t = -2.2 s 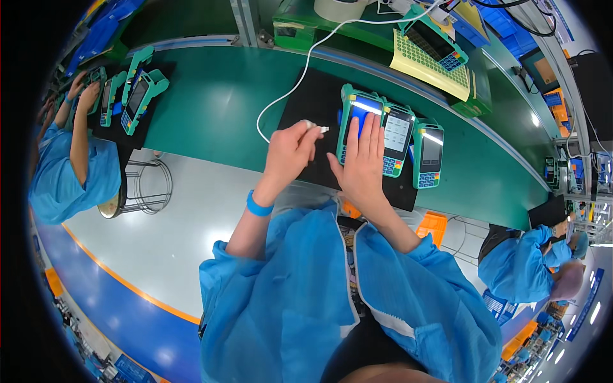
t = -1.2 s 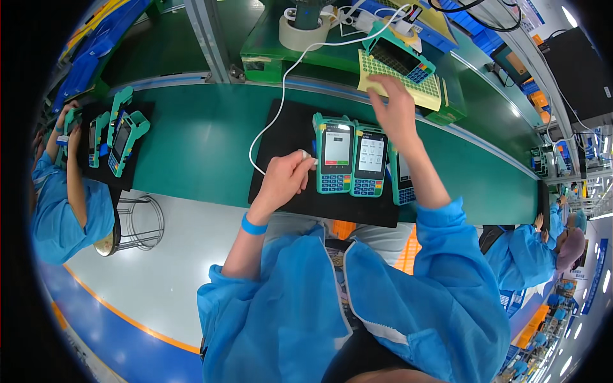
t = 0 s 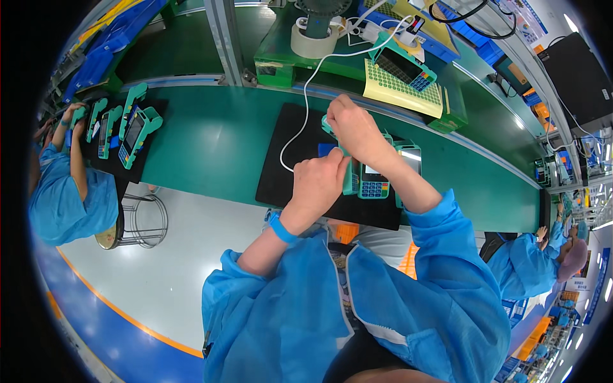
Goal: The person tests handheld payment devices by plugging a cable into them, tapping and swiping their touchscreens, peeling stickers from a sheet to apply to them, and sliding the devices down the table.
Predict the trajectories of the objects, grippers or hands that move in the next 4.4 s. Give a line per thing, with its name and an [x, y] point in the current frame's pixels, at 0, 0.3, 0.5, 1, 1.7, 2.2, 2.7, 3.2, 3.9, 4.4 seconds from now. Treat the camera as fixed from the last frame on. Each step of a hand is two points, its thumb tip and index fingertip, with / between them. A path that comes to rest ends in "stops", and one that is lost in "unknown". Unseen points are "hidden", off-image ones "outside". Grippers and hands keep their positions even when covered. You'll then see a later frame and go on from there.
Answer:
white charging cable: [306, 86] [309, 85] [311, 89] [318, 83] [309, 79] [306, 97] [270, 122] [255, 114] [284, 122] [336, 144]
green payment terminal: [343, 158] [338, 159] [334, 150] [338, 158] [430, 170] [488, 185] hidden hidden hidden hidden
green payment terminal: [374, 177] [374, 177] [374, 177] [374, 177] [471, 178] [500, 189] hidden hidden hidden hidden
green payment terminal: [410, 165] [410, 165] [410, 165] [410, 165] [494, 185] [510, 192] hidden hidden hidden hidden
black mat: [292, 153] [292, 153] [292, 153] [316, 145] [423, 176] [475, 182] [524, 208] stops
green payment terminal: [106, 132] [106, 132] [106, 132] [106, 132] [106, 132] [106, 132] [106, 132] [106, 132] [160, 144] [333, 167]
green payment terminal: [131, 103] [131, 103] [131, 103] [131, 103] [131, 103] [131, 103] [131, 103] [131, 103] [184, 104] [369, 137]
green payment terminal: [136, 136] [136, 136] [136, 136] [136, 136] [136, 136] [136, 136] [136, 136] [136, 136] [206, 125] [389, 163]
black mat: [120, 165] [120, 165] [120, 165] [120, 165] [120, 165] [120, 165] [120, 165] [115, 154] [191, 156] [355, 176]
left hand: [347, 160]/[335, 166] [326, 165]/[318, 172] [313, 168]/[309, 175] [205, 154]/[214, 154] [213, 149]/[215, 150] [200, 160]/[211, 159] [146, 211]/[153, 204] [159, 221]/[172, 221] [152, 225]/[169, 224] [155, 189]/[165, 183]
right hand: [331, 123]/[332, 113] [334, 137]/[338, 113] [320, 178]/[313, 146] [280, 185]/[276, 157] [364, 184]/[368, 173] [453, 181]/[455, 174] [259, 153]/[248, 138] [151, 146]/[154, 148] [244, 153]/[256, 158] [410, 188]/[409, 193]

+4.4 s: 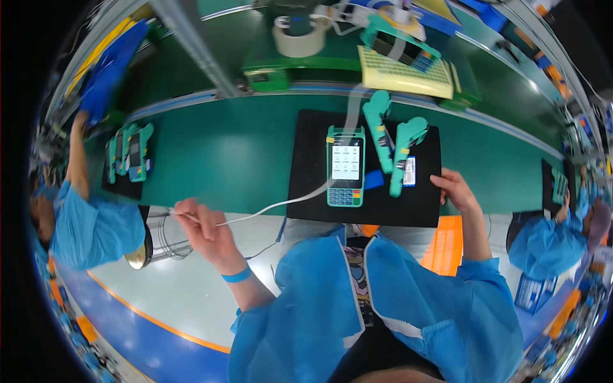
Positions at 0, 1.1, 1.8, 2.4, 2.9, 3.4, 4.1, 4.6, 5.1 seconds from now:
white charging cable: [345, 144] [308, 93] [315, 82] [290, 98] [290, 97] [317, 111] stops
green payment terminal: [378, 130] [395, 136] [401, 164] stops
green payment terminal: [404, 153] [437, 150] [432, 160] [431, 166] [434, 166] [432, 167] [434, 168] [440, 169] [439, 173]
black mat: [369, 172] [380, 201] stops
left hand: [172, 216]/[179, 210] [328, 166]/[337, 172] [331, 151]/[338, 145] [417, 165]/[412, 177] [417, 168]/[410, 179] [392, 164]/[418, 138] [388, 149]/[386, 132] outside/[265, 330] unknown
right hand: [429, 177]/[429, 182] [400, 151]/[411, 120] [422, 173]/[446, 146] [440, 175]/[436, 161] [437, 173]/[433, 158] [438, 168]/[448, 148] [434, 153]/[437, 136] [438, 145]/[441, 128] [400, 89]/[398, 80]

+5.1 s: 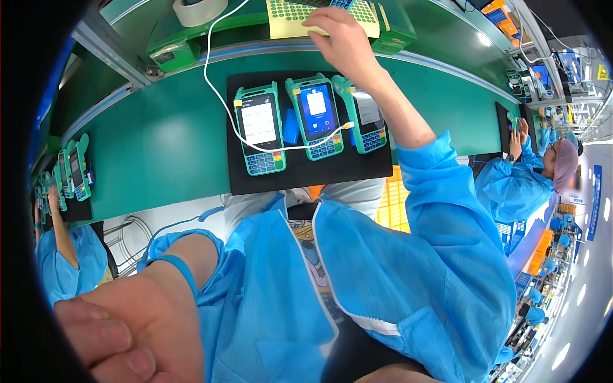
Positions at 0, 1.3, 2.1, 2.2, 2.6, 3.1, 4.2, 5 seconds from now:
white charging cable: [211, 86] [211, 86] [211, 86] [211, 86] [210, 86] [190, 79] [226, 32] [211, 72]
right hand: [312, 32]/[309, 23] [293, 16]/[293, 9] [306, 29]/[305, 23] [317, 35]/[316, 29] [344, 63]/[340, 57] [359, 71]/[362, 70] [353, 140]/[364, 109] [309, 159]/[327, 115]

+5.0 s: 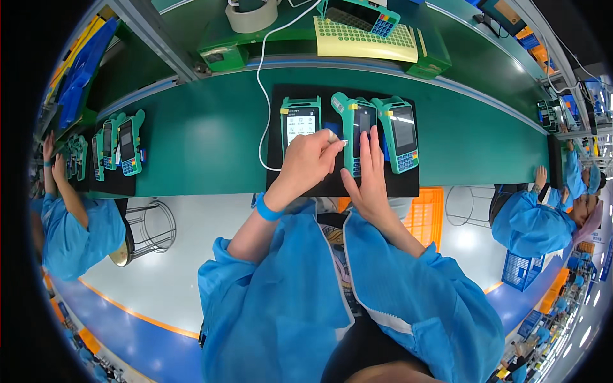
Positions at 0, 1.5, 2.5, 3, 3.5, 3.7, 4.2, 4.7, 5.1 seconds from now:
white charging cable: [259, 79] [263, 62] [266, 42] [268, 37] [256, 39] [254, 37] [256, 32] stops
green payment terminal: [301, 126] [301, 126] [301, 126] [301, 126] [301, 126] [301, 126] [364, 133] [357, 125] [352, 129]
green payment terminal: [358, 134] [355, 134] [358, 142] [353, 125] [358, 128] [381, 130] [421, 135] stops
left hand: [341, 144]/[335, 153] [345, 145]/[334, 153] [341, 146]/[332, 151] [310, 140]/[308, 147] [255, 150]/[257, 150] [272, 142]/[277, 141] [324, 131]/[324, 134] [331, 128]/[330, 137] [335, 139]/[334, 146]
right hand: [343, 172]/[364, 133] [344, 47]/[347, 41] [335, 109]/[343, 83] [331, 158]/[351, 114] [334, 157]/[353, 116] [355, 153]/[378, 116] [353, 167]/[381, 131] [340, 160]/[371, 127] [341, 163]/[368, 130]

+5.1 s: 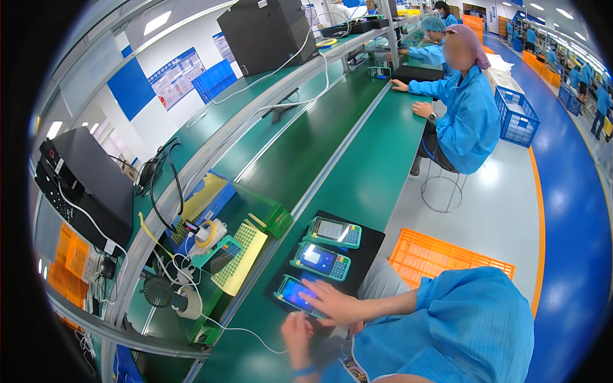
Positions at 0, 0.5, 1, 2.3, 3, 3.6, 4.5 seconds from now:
white charging cable: [201, 311] [203, 316] [214, 310] [221, 308] [226, 301] [233, 306] outside
green payment terminal: [302, 297] [299, 298] [293, 299] [283, 313] [273, 310] [264, 325] [301, 262]
green payment terminal: [322, 260] [322, 260] [322, 260] [322, 260] [322, 260] [308, 273] [326, 225]
green payment terminal: [334, 232] [334, 232] [334, 232] [334, 232] [334, 232] [319, 250] [339, 203]
black mat: [330, 282] [330, 282] [330, 282] [330, 282] [330, 282] [319, 293] [352, 224]
left hand: [300, 313]/[306, 316] [305, 313]/[311, 316] [313, 305]/[317, 309] [312, 290]/[311, 297] [309, 306]/[315, 309] [279, 377]/[289, 373] outside
right hand: [318, 320]/[300, 294] [317, 318]/[301, 293] [251, 269]/[242, 264] [280, 282]/[272, 278] [320, 307]/[295, 292] [310, 314]/[290, 311] [333, 237]/[315, 234]

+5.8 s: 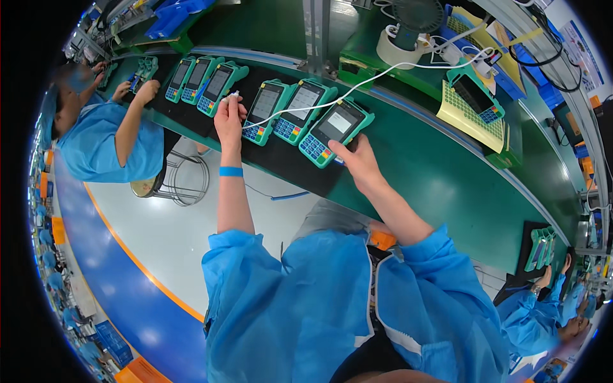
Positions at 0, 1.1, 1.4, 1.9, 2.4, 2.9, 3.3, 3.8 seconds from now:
white charging cable: [364, 82] [306, 44] [288, 35] [271, 20] [270, 43] [274, 40] stops
green payment terminal: [335, 131] [325, 117] [307, 107] [317, 113] [308, 109] [303, 111] [307, 115] [310, 114]
black mat: [292, 153] [249, 127] stops
left hand: [233, 97]/[242, 98] [260, 97]/[271, 99] [237, 87]/[246, 90] [268, 106]/[275, 105] [313, 124]/[311, 133] [317, 134]/[314, 141] [321, 135]/[313, 141] [324, 132]/[315, 138]
right hand: [330, 143]/[344, 132] [311, 155]/[352, 122] [303, 149]/[335, 110] [308, 154]/[349, 123] [309, 154]/[346, 120] [326, 134]/[350, 111] [339, 47]/[340, 38] [340, 45]/[342, 39]

